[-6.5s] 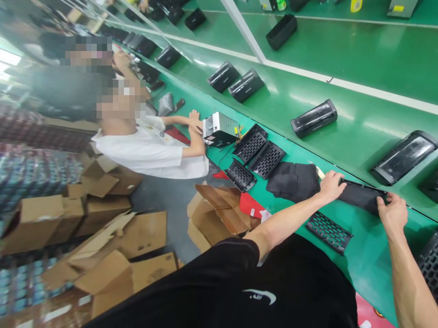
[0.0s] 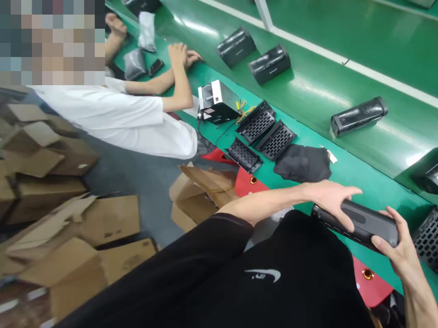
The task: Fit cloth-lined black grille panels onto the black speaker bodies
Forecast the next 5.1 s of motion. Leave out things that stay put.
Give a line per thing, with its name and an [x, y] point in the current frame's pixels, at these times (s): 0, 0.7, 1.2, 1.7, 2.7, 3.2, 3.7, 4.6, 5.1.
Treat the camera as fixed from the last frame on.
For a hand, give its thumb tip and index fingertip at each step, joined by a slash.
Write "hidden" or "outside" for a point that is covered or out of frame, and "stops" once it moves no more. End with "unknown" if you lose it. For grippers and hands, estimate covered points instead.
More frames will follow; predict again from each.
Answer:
black perforated grille panel: [356, 233] [353, 214] [407, 149] hidden hidden [425, 153] stops
black perforated grille panel: [334, 211] [334, 211] [334, 211] [334, 211] [334, 211] [334, 211] [338, 211] [338, 210] [347, 214]
black cloth piece: [303, 163] [303, 163] [303, 163] [303, 163] [311, 170] [357, 208] [341, 217] [339, 216] [350, 218]
black speaker body: [357, 223] [352, 217] [403, 152] hidden hidden [422, 153] stops
left hand: [348, 233]/[357, 197] [343, 197]/[341, 186] unknown
right hand: [370, 234]/[383, 209] [374, 229]/[376, 218] [405, 173]/[402, 170] [327, 174]/[332, 176] [332, 171]/[337, 178] [367, 205]/[365, 209] [353, 216]/[348, 211] [349, 215]/[354, 217] [369, 217]/[372, 221]

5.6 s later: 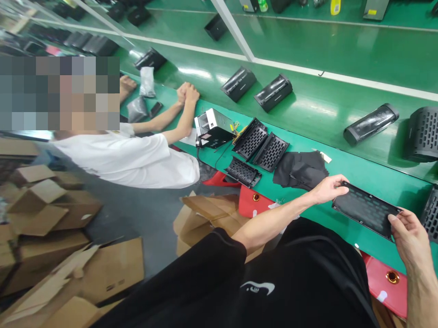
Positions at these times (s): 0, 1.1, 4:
black perforated grille panel: [365, 210] [368, 208] [352, 178]
left hand: [352, 193]/[347, 188] [351, 188]/[348, 187] [350, 173]/[366, 158]
right hand: [389, 214]/[395, 213] [392, 212]/[398, 213] [373, 193]/[423, 150]

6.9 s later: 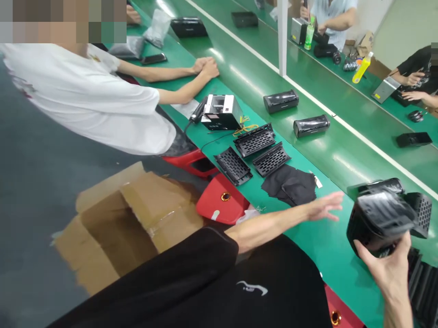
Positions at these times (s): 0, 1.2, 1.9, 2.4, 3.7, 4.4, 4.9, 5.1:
black perforated grille panel: [373, 239] [345, 242] [362, 170] hidden [381, 173] stops
black cloth piece: [290, 185] [290, 185] [290, 185] [295, 189] [348, 233] [378, 287] [376, 283] [376, 282]
black speaker body: [381, 221] [341, 242] [360, 171] hidden [378, 174] stops
left hand: [348, 208]/[355, 202] [336, 218]/[330, 216] [302, 166]/[301, 169] [279, 191]/[280, 192] [294, 187]/[292, 185] [326, 224]/[324, 226] stops
right hand: [357, 240]/[386, 217] [359, 253]/[349, 252] [361, 186]/[355, 186] [303, 197]/[307, 203] [357, 242]/[352, 243] [390, 287]/[384, 296] [389, 284]/[382, 290] [391, 284]/[382, 287]

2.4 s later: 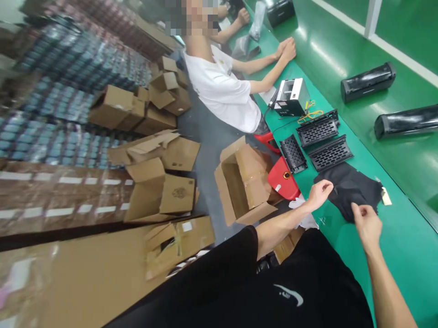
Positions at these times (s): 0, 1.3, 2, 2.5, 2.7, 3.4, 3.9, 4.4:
black perforated grille panel: hidden outside outside outside outside [393, 260] [400, 267] [390, 258]
black cloth piece: [350, 190] [419, 287] outside outside outside [407, 308] [409, 294] [384, 259]
left hand: [331, 186]/[332, 187] [350, 187]/[348, 183] [381, 248]/[377, 247] [381, 245]/[376, 244] [381, 247]/[376, 247] [373, 233]/[372, 231] [399, 281]/[398, 263] [370, 235]/[367, 237]
right hand: [359, 204]/[361, 212] [429, 306]/[417, 298] outside outside outside [408, 299]/[406, 294] [427, 303]/[405, 286] [396, 263]/[397, 271]

